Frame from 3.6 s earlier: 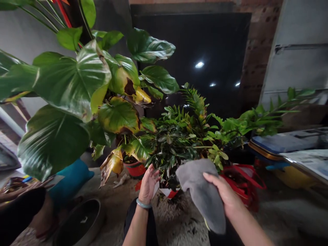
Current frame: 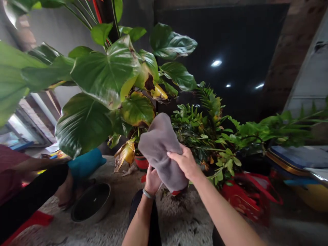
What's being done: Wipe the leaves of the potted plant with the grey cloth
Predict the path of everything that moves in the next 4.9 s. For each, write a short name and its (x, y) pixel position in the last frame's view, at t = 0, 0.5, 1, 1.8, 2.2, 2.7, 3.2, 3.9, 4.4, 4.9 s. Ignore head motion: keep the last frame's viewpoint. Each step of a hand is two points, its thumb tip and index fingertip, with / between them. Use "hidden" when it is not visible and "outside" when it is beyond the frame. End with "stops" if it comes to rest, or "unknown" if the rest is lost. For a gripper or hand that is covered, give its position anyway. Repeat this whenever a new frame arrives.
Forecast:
grey cloth: (163, 150) (166, 158) (179, 169) (197, 174) (205, 150) (203, 156) (184, 170) (164, 148) (167, 149) (170, 159)
right hand: (168, 156)/(165, 151) (171, 160)/(169, 156) (183, 172)/(183, 167) (198, 162)/(198, 167) (207, 146)/(206, 146) (206, 151)/(206, 150) (186, 162)/(185, 159) (165, 155)/(165, 151) (168, 157)/(168, 153) (172, 163)/(171, 159)

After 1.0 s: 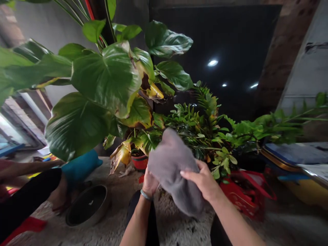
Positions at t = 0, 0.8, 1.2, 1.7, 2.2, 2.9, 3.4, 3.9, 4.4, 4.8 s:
grey cloth: (175, 169) (194, 173) (201, 150) (199, 156) (180, 170) (161, 148) (163, 149) (167, 160) (181, 162) (200, 196)
left hand: (150, 162)/(161, 163) (151, 162)/(160, 162) (153, 162)/(161, 162) (153, 162)/(161, 162) (154, 163)/(161, 164) (150, 163)/(159, 161) (150, 163)/(159, 160) (150, 163)/(159, 162) (150, 162)/(160, 163) (156, 170)/(160, 168)
right hand: (180, 172)/(179, 167) (194, 162)/(195, 167) (203, 146)/(203, 146) (202, 151)/(202, 150) (182, 162)/(181, 159) (161, 156)/(162, 151) (165, 158)/(164, 154) (169, 164)/(168, 159) (185, 161)/(185, 157) (201, 179)/(203, 182)

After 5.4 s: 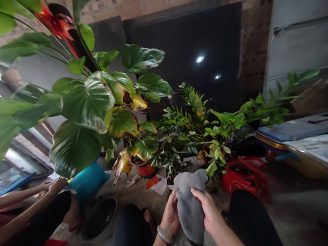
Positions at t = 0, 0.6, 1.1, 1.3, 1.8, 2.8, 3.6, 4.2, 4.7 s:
grey cloth: (191, 202) (173, 190) (174, 188) (175, 187) (170, 161) (171, 149) (179, 174) (183, 181) (181, 186)
left hand: (177, 190)/(185, 193) (174, 188)/(176, 188) unknown
right hand: (191, 190)/(191, 191) (179, 201)/(174, 194) (182, 157)/(185, 163) (185, 160)/(188, 164) (192, 152)/(191, 152) (192, 152)/(193, 153) (193, 154)/(193, 162) (195, 153)/(193, 158) (196, 153)/(192, 158)

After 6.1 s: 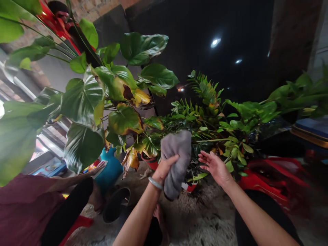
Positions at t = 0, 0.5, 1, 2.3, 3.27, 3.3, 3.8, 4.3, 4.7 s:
grey cloth: (177, 161) (167, 148) hidden (162, 180) (147, 155) (149, 155) (147, 158) (152, 162) (173, 180)
left hand: (180, 156)/(178, 153) (169, 148)/(168, 148) unknown
right hand: (208, 152)/(201, 153) (207, 153)/(199, 154) (208, 153)/(199, 155) (206, 156)/(197, 157) stops

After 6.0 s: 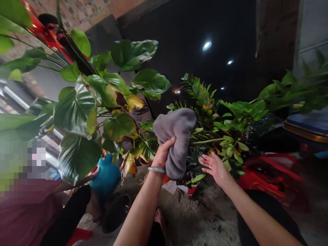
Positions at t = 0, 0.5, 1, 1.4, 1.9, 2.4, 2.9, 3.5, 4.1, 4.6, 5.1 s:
grey cloth: (176, 139) (179, 144) (193, 174) (188, 181) (190, 181) (185, 173) (183, 171) (190, 194) (181, 193) (163, 193) (159, 180)
left hand: (177, 139)/(178, 138) (182, 143)/(182, 142) (194, 171)/(191, 159) (194, 171)/(189, 163) (192, 171)/(188, 163) (189, 166)/(186, 158) (188, 167)/(183, 158) (191, 189)/(184, 167) (178, 189)/(174, 172) (165, 183)/(164, 178) (163, 173)/(161, 172)
right hand: (210, 153)/(202, 156) (212, 154)/(203, 155) (212, 153)/(204, 155) (209, 153)/(203, 157) (210, 152)/(201, 156) (209, 152)/(201, 157) (209, 151)/(200, 156) (208, 154)/(200, 158) (202, 157)/(196, 159) stops

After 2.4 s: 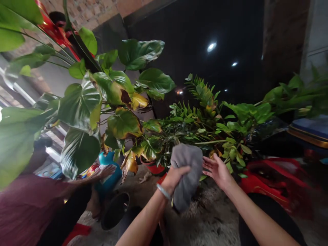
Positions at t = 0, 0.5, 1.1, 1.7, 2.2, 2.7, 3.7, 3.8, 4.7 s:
grey cloth: (187, 173) (185, 171) (191, 194) (182, 193) (164, 192) (160, 179) (146, 156) (158, 169) (168, 165)
left hand: (191, 166)/(187, 158) (189, 167)/(184, 158) (192, 189)/(185, 167) (179, 189)/(175, 172) (166, 182)/(165, 177) (164, 172)/(162, 171) (149, 158)/(148, 157) (160, 166)/(159, 164) (167, 166)/(167, 164)
right hand: (211, 153)/(203, 158) (211, 152)/(201, 157) (209, 155)/(201, 159) (204, 158)/(197, 160) (205, 159)/(199, 159) (204, 159)/(197, 160) (204, 160)/(198, 159) (202, 161)/(196, 159) (205, 160)/(199, 159)

